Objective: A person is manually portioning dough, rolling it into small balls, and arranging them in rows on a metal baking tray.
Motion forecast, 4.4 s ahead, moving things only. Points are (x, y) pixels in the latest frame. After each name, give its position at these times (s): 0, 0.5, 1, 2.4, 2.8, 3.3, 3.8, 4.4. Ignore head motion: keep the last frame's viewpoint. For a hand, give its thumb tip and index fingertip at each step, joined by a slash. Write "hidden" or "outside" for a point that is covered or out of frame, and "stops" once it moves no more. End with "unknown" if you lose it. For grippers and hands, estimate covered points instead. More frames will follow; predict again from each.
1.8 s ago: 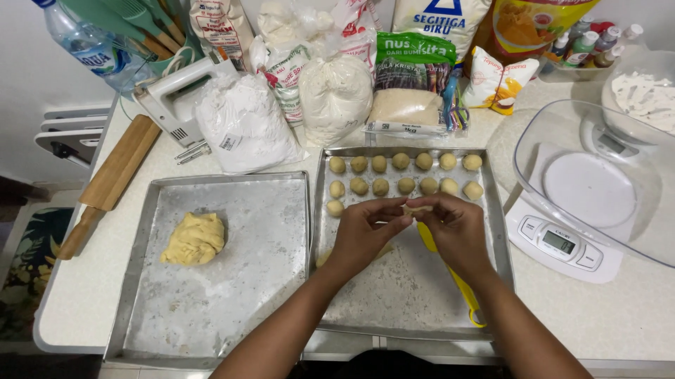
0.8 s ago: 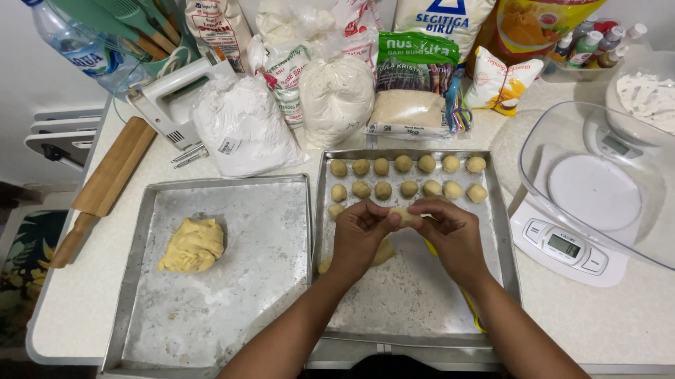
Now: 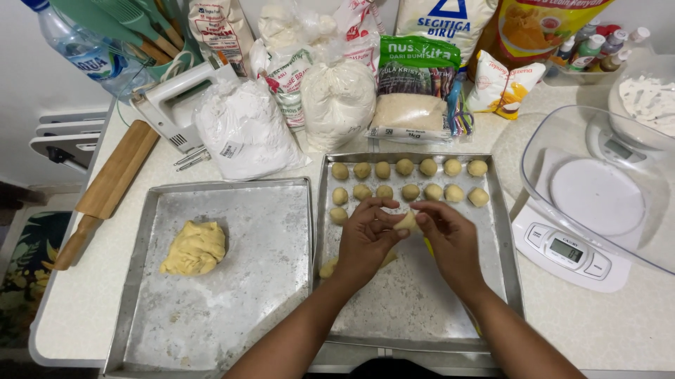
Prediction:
small dough portion: (407, 221) (419, 217) (407, 221) (438, 213) (635, 162) (610, 184) (599, 191) (604, 191)
log of dough: (360, 262) (360, 262) (360, 262) (360, 262) (360, 262) (360, 262) (360, 262) (372, 250)
left hand: (408, 228)/(403, 216) (416, 238)/(408, 216) (398, 217)/(398, 215) (398, 215)/(397, 209) (388, 215)/(390, 210) (392, 226)/(395, 223) (391, 227)/(395, 224) (399, 248)/(389, 242)
right hand: (419, 212)/(410, 206) (418, 220)/(415, 216) (405, 233)/(414, 216) (429, 220)/(427, 208) (623, 173)/(625, 158) (607, 185)/(605, 180) (599, 191)/(599, 187) (429, 242)/(418, 235)

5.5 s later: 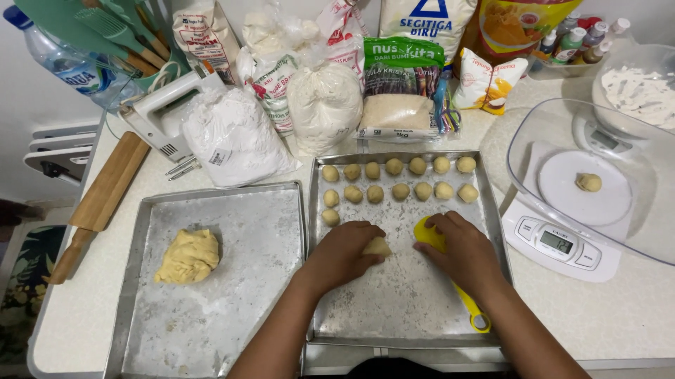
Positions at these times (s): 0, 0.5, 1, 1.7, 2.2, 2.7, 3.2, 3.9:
yellow plastic spatula: (450, 270) (451, 270) (450, 270) (430, 260) (420, 262) (434, 252) (446, 273) (448, 268)
log of dough: (366, 248) (390, 254) stops
thin sliver of dough: hidden hidden hidden hidden hidden (403, 236) (403, 236) (596, 173)
left hand: (379, 258)/(383, 241) (407, 257)/(399, 237) (408, 259)/(398, 238) (399, 248)/(396, 249) (402, 253)/(395, 248) (394, 257)/(387, 253) stops
right hand: (421, 248)/(427, 226) (427, 244)/(445, 223) (428, 250)/(448, 225) (421, 244)/(416, 242) (411, 237)/(408, 244) (420, 219)/(421, 210) (426, 231)/(421, 216) (602, 176)/(596, 170)

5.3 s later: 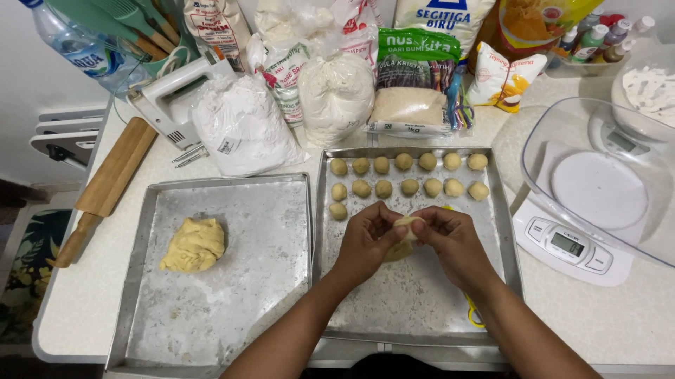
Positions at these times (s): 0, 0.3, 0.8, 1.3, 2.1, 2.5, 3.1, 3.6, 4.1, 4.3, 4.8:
small dough portion: (407, 227) (405, 219) (412, 226) (409, 225) (408, 223) (410, 228) (400, 219) (578, 168) (612, 190) stops
left hand: (409, 228)/(402, 225) (404, 221)/(384, 197) (418, 234)/(402, 206) (407, 228)/(397, 221) (406, 228)/(402, 204) (405, 228)/(404, 223) (404, 224)/(396, 213) (411, 231)/(416, 213) (413, 250)/(407, 241) stops
right hand: (405, 221)/(403, 220) (403, 231)/(404, 205) (416, 226)/(407, 224) (419, 220)/(414, 211) (411, 229)/(406, 212) (415, 227)/(408, 216) (412, 222)/(408, 209) (590, 169)/(595, 159) (540, 174)/(531, 168) (440, 215)/(430, 209) (434, 222)/(422, 218)

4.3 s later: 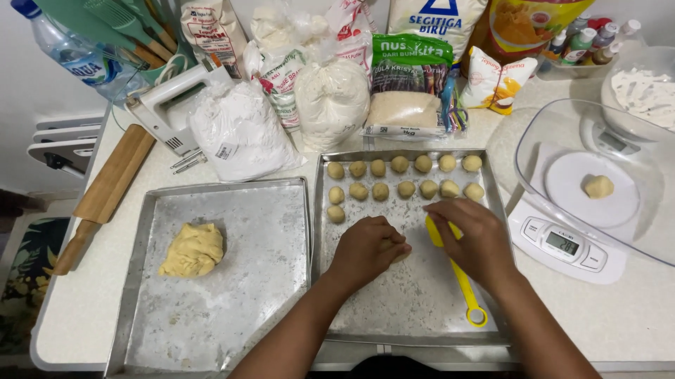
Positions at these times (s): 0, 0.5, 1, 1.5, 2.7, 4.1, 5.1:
small dough portion: (598, 187) (598, 187) (598, 187) (598, 187) (598, 187) hidden (390, 215)
left hand: (406, 249)/(401, 245) (406, 246)/(400, 243) (405, 244)/(399, 244) (405, 245)/(400, 245) (400, 246)/(395, 234) (395, 246)/(393, 245) (396, 215)/(389, 202)
right hand: (434, 215)/(424, 209) (428, 222)/(416, 218) (426, 223)/(414, 219) (431, 222)/(419, 216) (405, 251)/(397, 241) (586, 189)/(615, 168) (392, 236)/(386, 195)

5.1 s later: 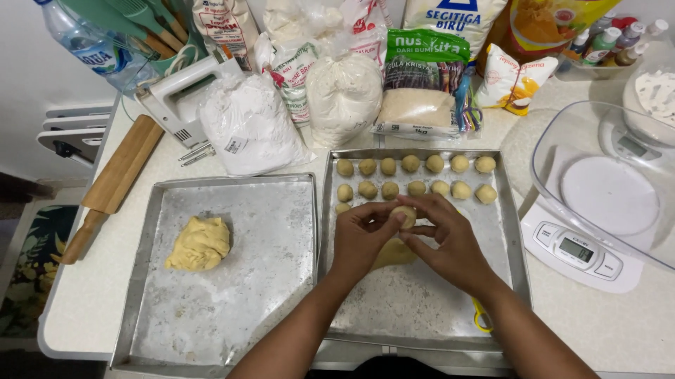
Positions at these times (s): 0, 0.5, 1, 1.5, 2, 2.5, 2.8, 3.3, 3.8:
small dough portion: (404, 217) (404, 232) (405, 230) (449, 190) (615, 188) (624, 192) (624, 192) (522, 197) (434, 201)
left hand: (408, 217)/(400, 203) (402, 226)/(409, 215) (398, 218)/(400, 219) (402, 222)/(400, 194) (415, 248)/(410, 243) (407, 248)/(407, 244) (409, 248)/(407, 245) (408, 247)/(408, 248) (399, 213)/(400, 199)
right hand: (403, 238)/(398, 196) (410, 226)/(405, 223) (414, 220)/(408, 215) (461, 194)/(460, 192) (624, 177)/(644, 175) (430, 222)/(422, 216) (430, 223)/(422, 217) (606, 179)/(613, 156) (434, 214)/(429, 182)

